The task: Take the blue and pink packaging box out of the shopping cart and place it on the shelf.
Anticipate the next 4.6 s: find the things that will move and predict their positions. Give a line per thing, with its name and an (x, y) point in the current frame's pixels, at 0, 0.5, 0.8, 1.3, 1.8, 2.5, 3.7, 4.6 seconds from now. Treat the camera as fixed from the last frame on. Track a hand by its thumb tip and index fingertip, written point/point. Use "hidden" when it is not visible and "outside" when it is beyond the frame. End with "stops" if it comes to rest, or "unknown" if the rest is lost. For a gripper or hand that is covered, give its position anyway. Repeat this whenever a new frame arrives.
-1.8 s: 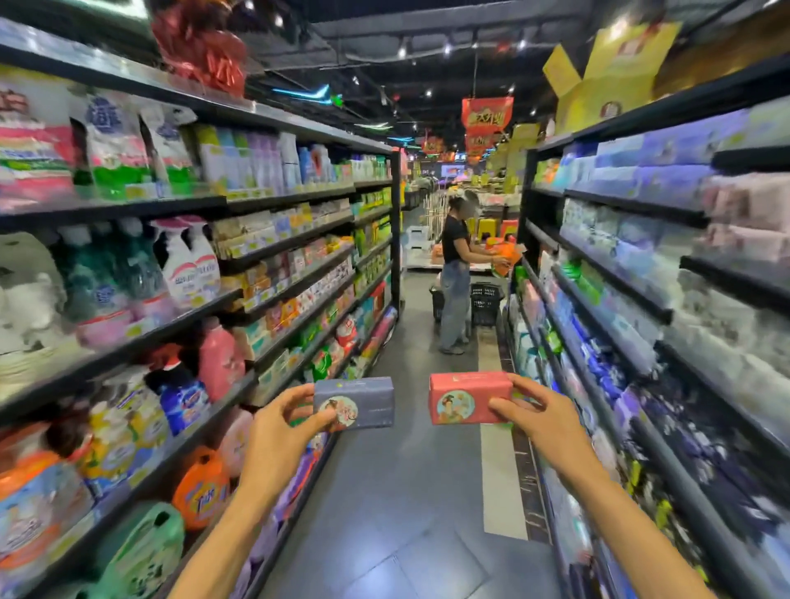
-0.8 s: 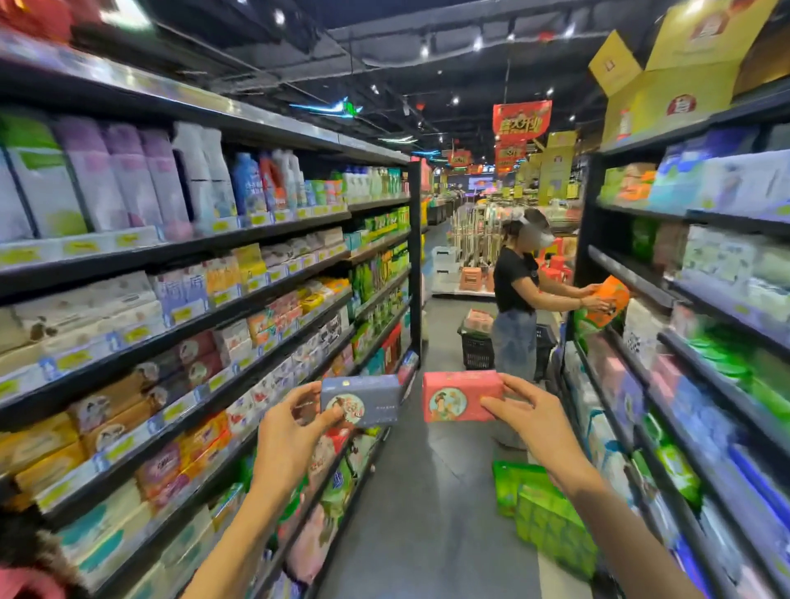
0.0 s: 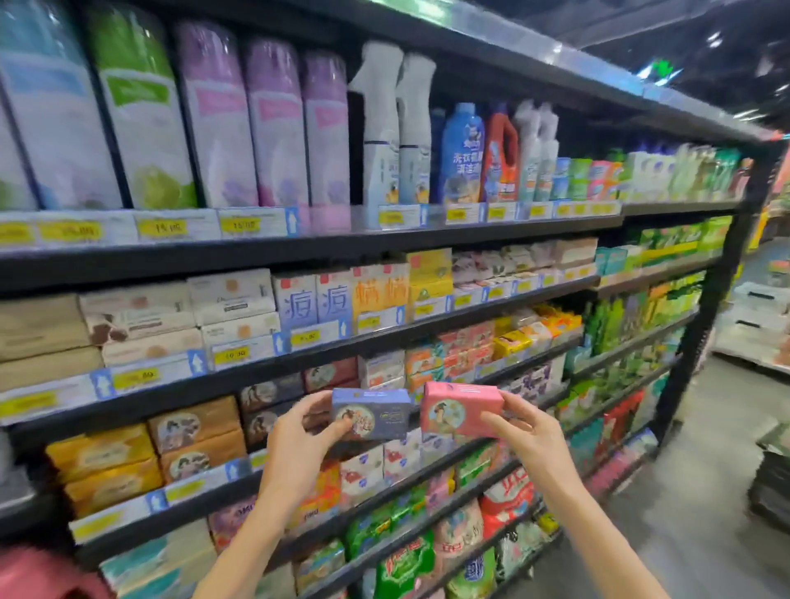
blue soap box: (372, 414) (291, 408) (289, 416) (296, 419) (289, 421) (285, 423) (285, 423) hidden
pink soap box: (460, 410) (366, 380) (361, 383) (357, 390) (348, 391) (341, 400) (341, 402) hidden
left hand: (351, 421)/(339, 396) (280, 415)/(255, 403) (281, 425)/(256, 414) (279, 431)/(267, 409) (263, 433)/(266, 418) (265, 435)/(267, 422) outside/(96, 588) unknown
right hand: (484, 417)/(488, 393) (382, 381)/(383, 362) (374, 386)/(377, 366) (372, 391)/(376, 369) (363, 394)/(366, 374) (360, 406)/(368, 393) (175, 559)/(160, 554) unknown

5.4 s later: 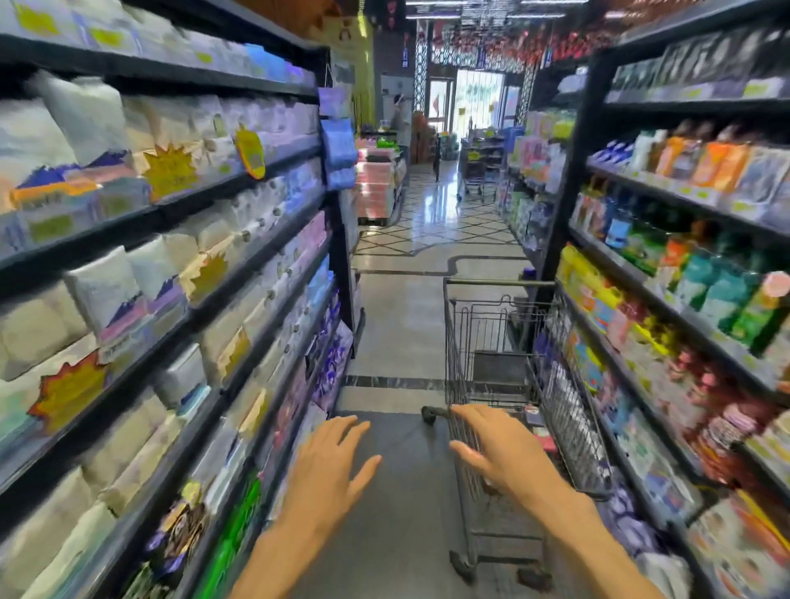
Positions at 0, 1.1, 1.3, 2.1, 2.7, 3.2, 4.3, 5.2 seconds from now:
blue soap box: hidden (533, 415) (533, 415) (533, 415) (524, 409) (518, 397) (590, 365) outside
pink soap box: (543, 440) (543, 440) (543, 440) (543, 440) (542, 440) (538, 457) (593, 425) outside
left hand: (378, 457)/(367, 428) (521, 334)/(529, 330) (524, 346)/(529, 344) (533, 419)/(531, 403) (517, 404)/(524, 398) (513, 394)/(517, 388) (574, 352)/(590, 351) outside
right hand: (452, 441)/(453, 408) (563, 348)/(567, 356) (562, 361)/(571, 358) (535, 417)/(543, 424) (546, 425)/(545, 438) (540, 440)/(541, 450) (573, 398)/(593, 408) outside

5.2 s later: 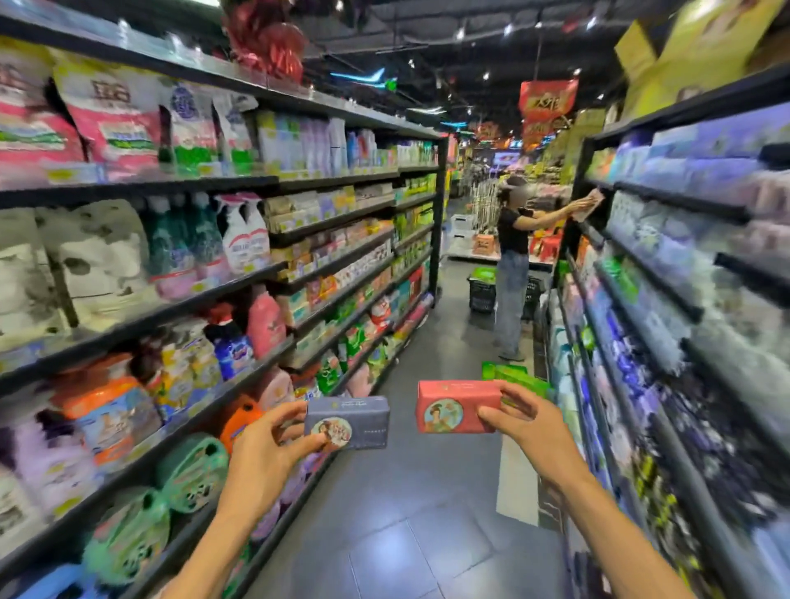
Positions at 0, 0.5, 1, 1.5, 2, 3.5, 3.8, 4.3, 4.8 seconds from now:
blue soap box: (347, 422) (411, 308) (387, 265) (351, 243) (324, 241) (314, 244) stops
pink soap box: (458, 406) (477, 305) (432, 259) (380, 237) (344, 235) (330, 239) stops
left hand: (322, 447)/(318, 414) (397, 314)/(391, 297) (380, 268)/(372, 257) (347, 247)/(340, 237) (323, 242)/(314, 238) (312, 248)/(306, 241) stops
right hand: (482, 416)/(488, 386) (492, 308)/(497, 293) (441, 261)/(443, 250) (387, 234)/(388, 226) (353, 231)/(350, 225) (337, 232)/(336, 228) (335, 234)/(336, 231) (331, 238)/(333, 232) (328, 246)/(326, 243)

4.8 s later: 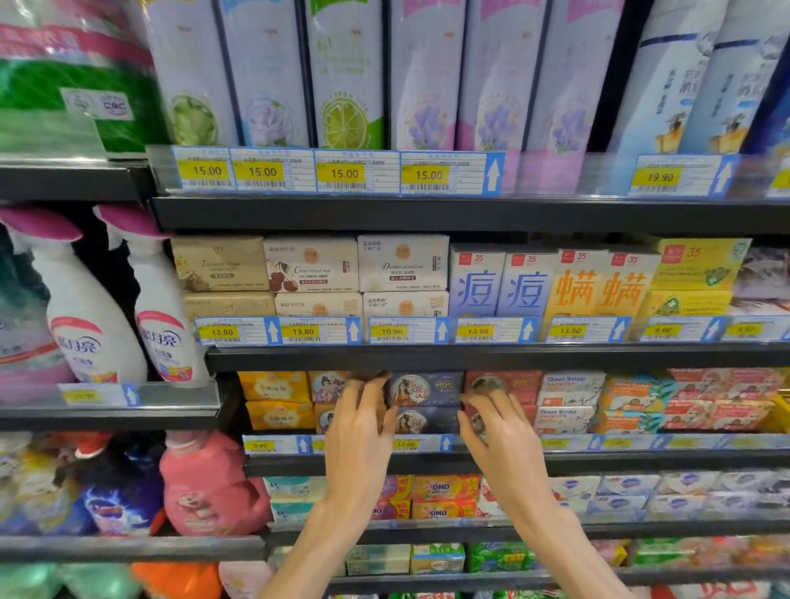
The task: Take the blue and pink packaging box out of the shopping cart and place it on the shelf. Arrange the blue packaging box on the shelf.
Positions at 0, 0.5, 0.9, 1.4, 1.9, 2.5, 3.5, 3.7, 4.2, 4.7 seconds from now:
left hand: (393, 410)/(385, 381) (196, 538)/(179, 491) outside unknown
right hand: (466, 418)/(467, 403) (267, 495)/(264, 471) outside unknown

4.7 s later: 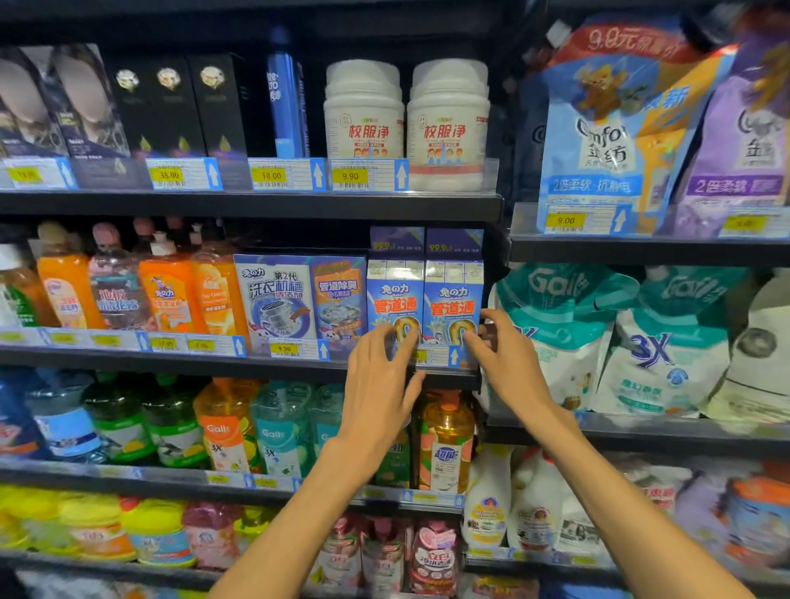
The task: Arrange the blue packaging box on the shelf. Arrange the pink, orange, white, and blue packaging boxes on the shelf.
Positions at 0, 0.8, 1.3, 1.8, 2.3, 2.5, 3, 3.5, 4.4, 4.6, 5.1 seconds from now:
left hand: (417, 371)/(409, 330) (459, 409)/(453, 363) outside/(763, 510) unknown
right hand: (467, 332)/(478, 312) (509, 383)/(515, 352) outside unknown

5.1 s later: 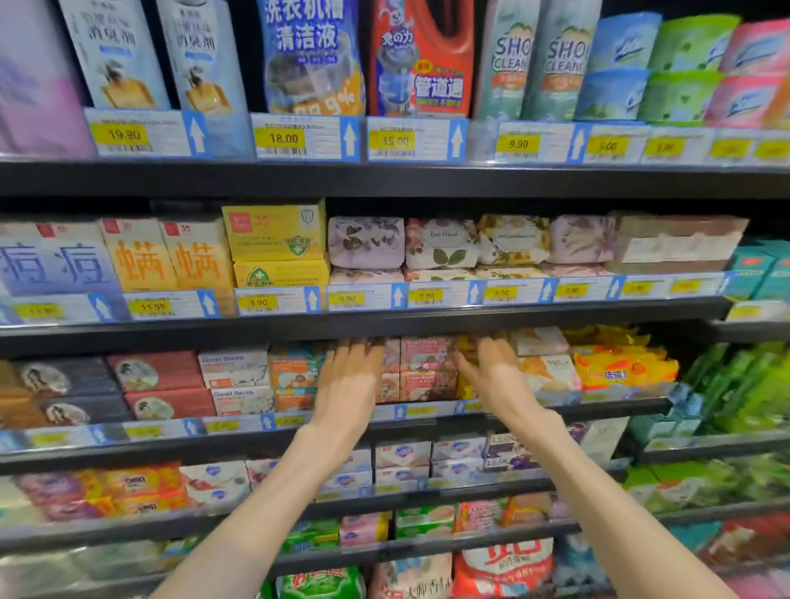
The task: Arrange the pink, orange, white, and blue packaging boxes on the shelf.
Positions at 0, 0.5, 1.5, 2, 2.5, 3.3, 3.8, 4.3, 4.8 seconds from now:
left hand: (356, 388)/(370, 357) (385, 397)/(395, 361) (407, 360)/(406, 346) (410, 356)/(404, 344) (367, 368)/(367, 345) (331, 375)/(336, 358) (332, 386)/(335, 359) (298, 432)/(299, 406) (294, 426)/(295, 400)
right hand: (456, 355)/(475, 358) (450, 372)/(458, 352) (461, 351)/(475, 364) (460, 351)/(464, 354) (441, 367)/(449, 345) (395, 356)/(404, 348) (400, 373)/(402, 346) (314, 427)/(314, 411) (311, 421)/(317, 399)

